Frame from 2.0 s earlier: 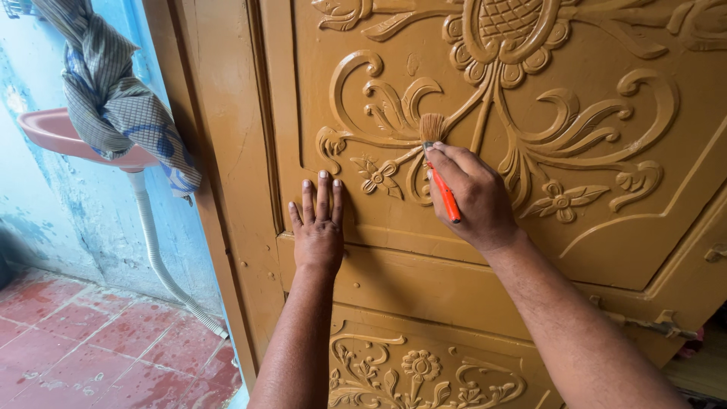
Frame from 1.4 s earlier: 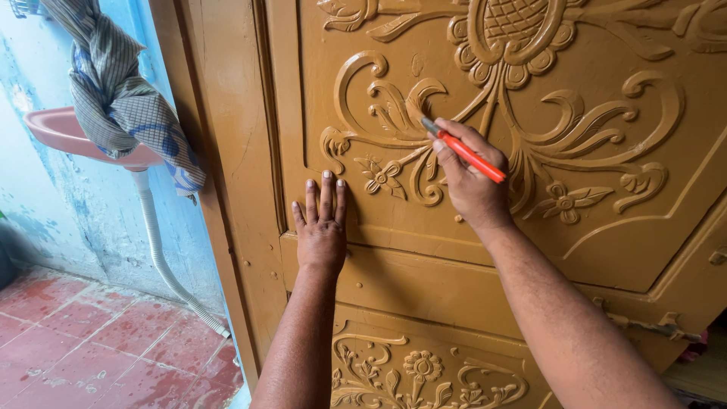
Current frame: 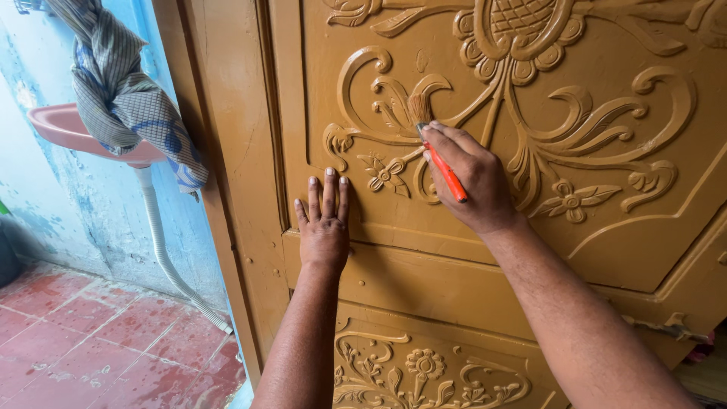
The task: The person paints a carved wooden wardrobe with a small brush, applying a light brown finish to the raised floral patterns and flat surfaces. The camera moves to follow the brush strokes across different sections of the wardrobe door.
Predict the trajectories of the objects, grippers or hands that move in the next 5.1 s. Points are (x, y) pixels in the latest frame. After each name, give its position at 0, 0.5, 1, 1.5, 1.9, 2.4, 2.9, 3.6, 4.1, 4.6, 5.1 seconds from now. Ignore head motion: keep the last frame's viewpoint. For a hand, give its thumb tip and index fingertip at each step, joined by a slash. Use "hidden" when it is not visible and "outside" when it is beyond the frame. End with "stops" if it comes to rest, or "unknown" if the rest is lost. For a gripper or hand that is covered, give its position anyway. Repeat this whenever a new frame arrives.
small paintbrush with orange-red handle: (436, 155) (451, 177) (452, 188) (411, 173) (397, 144) (404, 148) (409, 138) (424, 173) (391, 170) (407, 174) (434, 188)
right hand: (433, 152)/(427, 129) (445, 181)/(441, 159) (448, 185)/(446, 162) (407, 170)/(398, 147) (396, 146)/(382, 123) (402, 145)/(390, 122) (412, 139)/(402, 115) (423, 176)/(414, 151) (394, 169)/(380, 144) (410, 174)/(399, 153) (436, 190)/(428, 167)

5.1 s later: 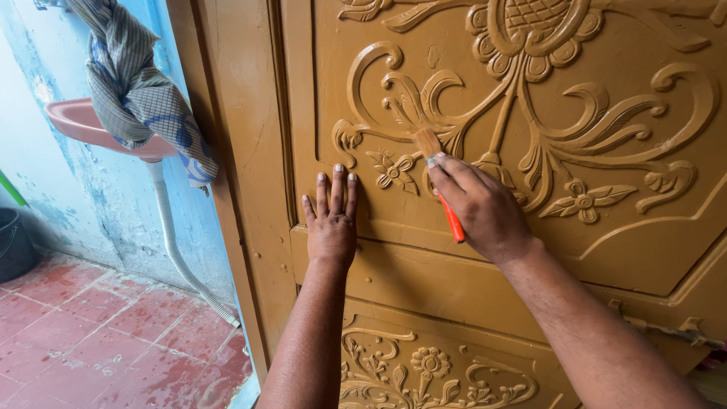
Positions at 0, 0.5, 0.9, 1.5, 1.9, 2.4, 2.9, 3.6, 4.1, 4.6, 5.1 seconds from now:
small paintbrush with orange-red handle: (441, 186) (426, 156) (408, 108) (367, 136) (381, 168) (440, 188) (429, 184) (461, 227) (474, 258) (504, 290) (571, 309)
left hand: (355, 247)/(350, 175) (355, 242)/(350, 174) (339, 224)/(352, 174) (340, 226)/(351, 173) (350, 236)/(350, 175) (354, 242)/(349, 174) (355, 249)/(348, 175) stops
right hand: (443, 189)/(435, 166) (423, 153)/(420, 127) (405, 111)/(399, 81) (371, 139)/(359, 113) (386, 170)/(374, 147) (431, 189)/(428, 162) (431, 182)/(421, 157) (458, 233)/(454, 207) (469, 257)/(465, 235) (498, 288)/(498, 266) (557, 306)/(568, 283)

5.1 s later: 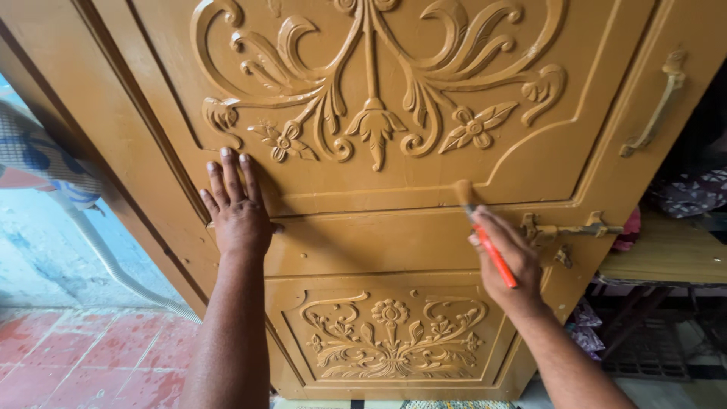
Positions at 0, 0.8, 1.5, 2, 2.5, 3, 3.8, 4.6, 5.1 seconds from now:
small paintbrush with orange-red handle: (484, 237) (488, 256) (539, 245) (631, 251) (547, 355) (568, 395) (595, 278) (529, 204) (234, 59)
left hand: (281, 229)/(241, 156) (284, 229)/(240, 158) (408, 252)/(396, 195) (406, 237)/(393, 190) (406, 241)/(391, 193) (406, 240)/(390, 192) (402, 228)/(397, 189) (391, 184)/(374, 128) (299, 163)/(298, 125)
right hand: (473, 238)/(477, 213) (475, 257)/(477, 235) (524, 248)/(535, 220) (615, 247)/(627, 227) (540, 356)/(536, 338) (555, 398)/(557, 377) (583, 281)/(588, 263) (504, 228)/(506, 183) (275, 72)/(263, 27)

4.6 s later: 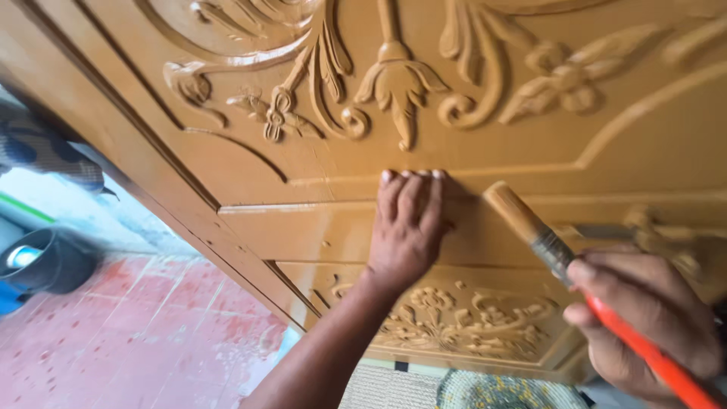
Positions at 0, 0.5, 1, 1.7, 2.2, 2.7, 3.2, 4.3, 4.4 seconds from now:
small paintbrush with orange-red handle: (593, 295) (320, 139) (366, 157) outside (250, 44) (215, 13) (97, 7) outside outside
left hand: (450, 228)/(437, 180) (364, 202)/(365, 169) (326, 198)/(299, 164) (333, 190)/(288, 134) (331, 190)/(283, 137) (323, 208)/(293, 149) (250, 180)/(192, 151) (244, 187)/(205, 162) (240, 187)/(202, 164)
right hand: (564, 311)/(570, 272) (354, 151)/(346, 115) (384, 163)/(376, 137) (272, 3)/outside (262, 68)/(241, 41) (213, 29)/outside (105, 17)/outside outside outside

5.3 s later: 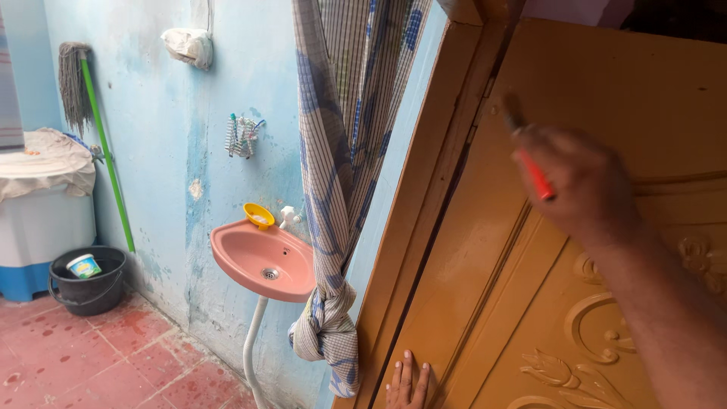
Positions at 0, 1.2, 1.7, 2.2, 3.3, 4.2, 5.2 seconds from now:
small paintbrush with orange-red handle: (527, 151) (636, 110) (583, 174) (545, 252) (489, 321) (564, 264) (489, 382)
left hand: (433, 390)/(427, 367) (439, 363)/(421, 341) (439, 368)/(413, 339) (436, 386)/(392, 341) (448, 375)/(425, 337) outside/(418, 380) outside/(421, 377)
right hand: (515, 156)/(516, 136) (613, 114)/(622, 92) (570, 185)/(571, 162) (532, 257)/(534, 232) (492, 332)/(484, 308) (553, 267)/(558, 251) (482, 392)/(479, 368)

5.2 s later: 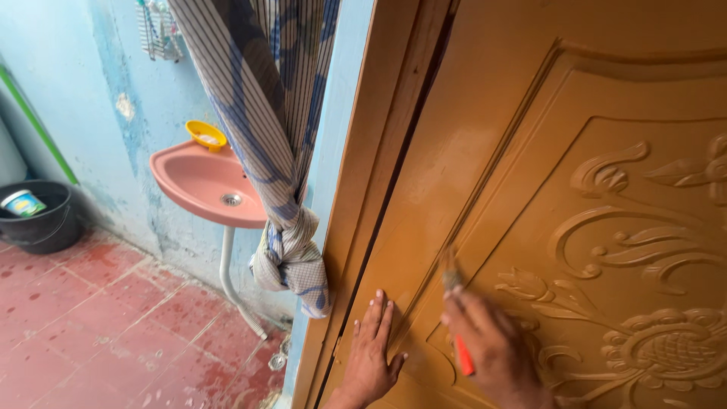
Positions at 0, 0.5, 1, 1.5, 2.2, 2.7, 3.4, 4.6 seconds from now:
small paintbrush with orange-red handle: (457, 312) (455, 316) (457, 326) (435, 352) (415, 314) (391, 358) (379, 382) (355, 355)
left hand: (402, 358)/(387, 302) (400, 355)/(389, 302) (399, 357)/(389, 303) (411, 346)/(417, 342) (411, 325)/(419, 328) (390, 357)/(393, 365) (380, 379)/(383, 391) (355, 363)/(359, 366)
right hand: (449, 322)/(447, 299) (449, 327)/(445, 300) (452, 336)/(452, 312) (434, 365)/(427, 336) (459, 352)/(463, 318) (482, 364)/(497, 330) (484, 367)/(496, 347) (468, 397)/(475, 367)

